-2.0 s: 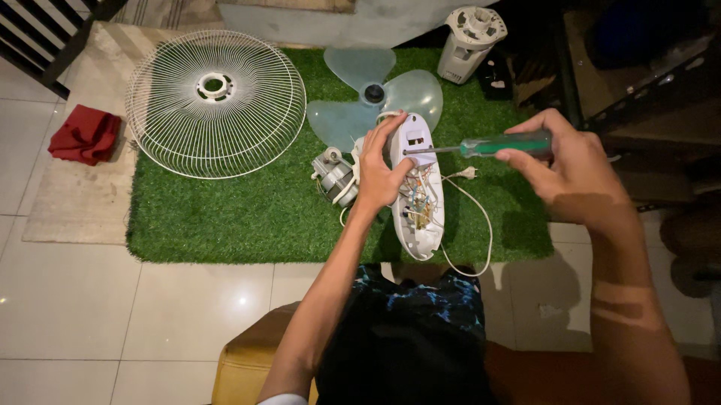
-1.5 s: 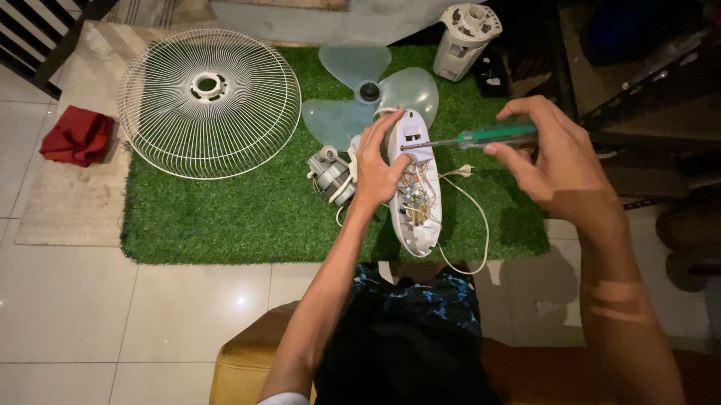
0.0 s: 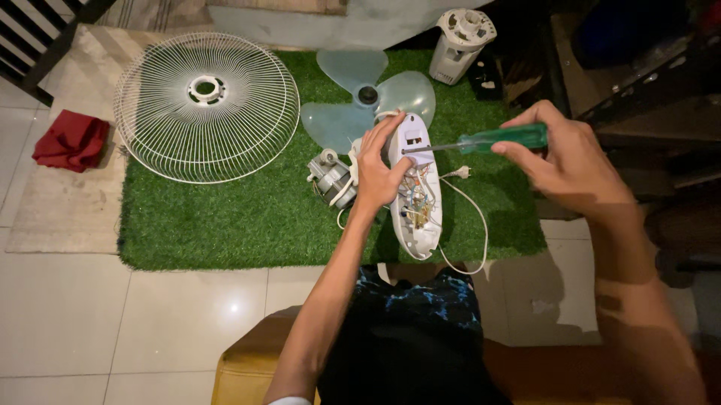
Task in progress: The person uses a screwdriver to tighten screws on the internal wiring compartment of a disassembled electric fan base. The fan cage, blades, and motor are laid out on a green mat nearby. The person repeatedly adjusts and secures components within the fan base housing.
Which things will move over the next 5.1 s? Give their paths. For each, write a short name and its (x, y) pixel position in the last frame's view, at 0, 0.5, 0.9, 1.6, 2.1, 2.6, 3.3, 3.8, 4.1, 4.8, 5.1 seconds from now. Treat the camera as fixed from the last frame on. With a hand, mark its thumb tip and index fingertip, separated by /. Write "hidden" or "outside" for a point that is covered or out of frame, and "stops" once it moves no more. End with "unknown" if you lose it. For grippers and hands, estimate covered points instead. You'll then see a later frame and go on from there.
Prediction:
green-handled screwdriver: (479, 142) (478, 142) (477, 142) (478, 142) (478, 146) (477, 149) (485, 155) (516, 171) (564, 172) (498, 167) (493, 150)
white fan base with attached motor and cord: (415, 188) (415, 189) (415, 189) (418, 186) (417, 186) (416, 188) (421, 189) (439, 195) (451, 186) (468, 149) (459, 140)
left hand: (409, 160)/(401, 115) (407, 160)/(401, 115) (408, 162)/(402, 116) (405, 161)/(400, 116) (406, 162)/(401, 118) (403, 163)/(398, 117) (406, 165)/(401, 123) (419, 166)/(418, 127) (421, 159)/(416, 120) (446, 135)/(444, 104) (447, 127)/(444, 101)
right hand: (497, 150)/(510, 136) (496, 156)/(512, 127) (494, 157)/(517, 112) (489, 163)/(499, 129) (491, 156)/(504, 154) (485, 169)/(495, 147) (487, 170)/(500, 158) (511, 177)/(519, 166) (559, 187)/(559, 178) (488, 198)/(496, 180) (484, 189)/(492, 171)

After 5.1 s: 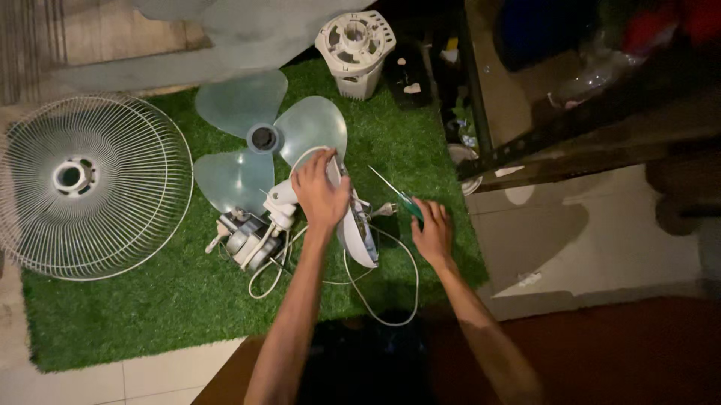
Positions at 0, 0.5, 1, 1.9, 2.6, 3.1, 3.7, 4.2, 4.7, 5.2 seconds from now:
white fan base with attached motor and cord: (349, 216) (341, 201) (348, 206) stops
black oval base cover: (408, 78) (408, 78) (408, 78) (396, 102) (397, 103) (399, 126) (419, 184) (435, 243) (451, 273) (454, 263)
left hand: (345, 179)/(332, 152) (347, 170)/(331, 144) (358, 143)/(353, 122) (380, 163)/(377, 143) (376, 163)/(373, 145) (381, 169)/(376, 150) (387, 223)/(389, 201) (391, 253)/(396, 230) (394, 264)/(396, 239) (389, 256)/(393, 228)
right hand: (414, 219)/(416, 199) (413, 172)/(418, 158) (391, 131)/(414, 107) (383, 128)/(418, 104) (386, 130)/(421, 104) (388, 154)/(424, 129) (405, 212)/(448, 188) (419, 266)/(466, 244) (432, 293)/(478, 277) (436, 285)/(481, 268)

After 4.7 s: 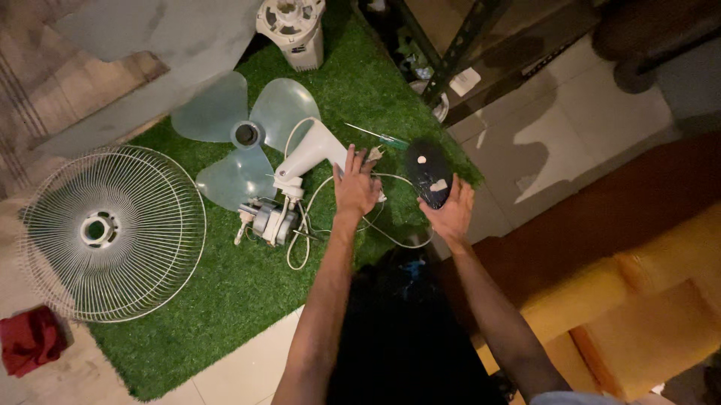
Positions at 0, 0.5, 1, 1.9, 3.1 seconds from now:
black oval base cover: (429, 173) (430, 164) (437, 160) (434, 159) (432, 150)
right hand: (419, 200)/(455, 171) (421, 191)/(456, 163) (427, 185)/(463, 157) (423, 185)/(459, 156) (428, 167)/(421, 158)

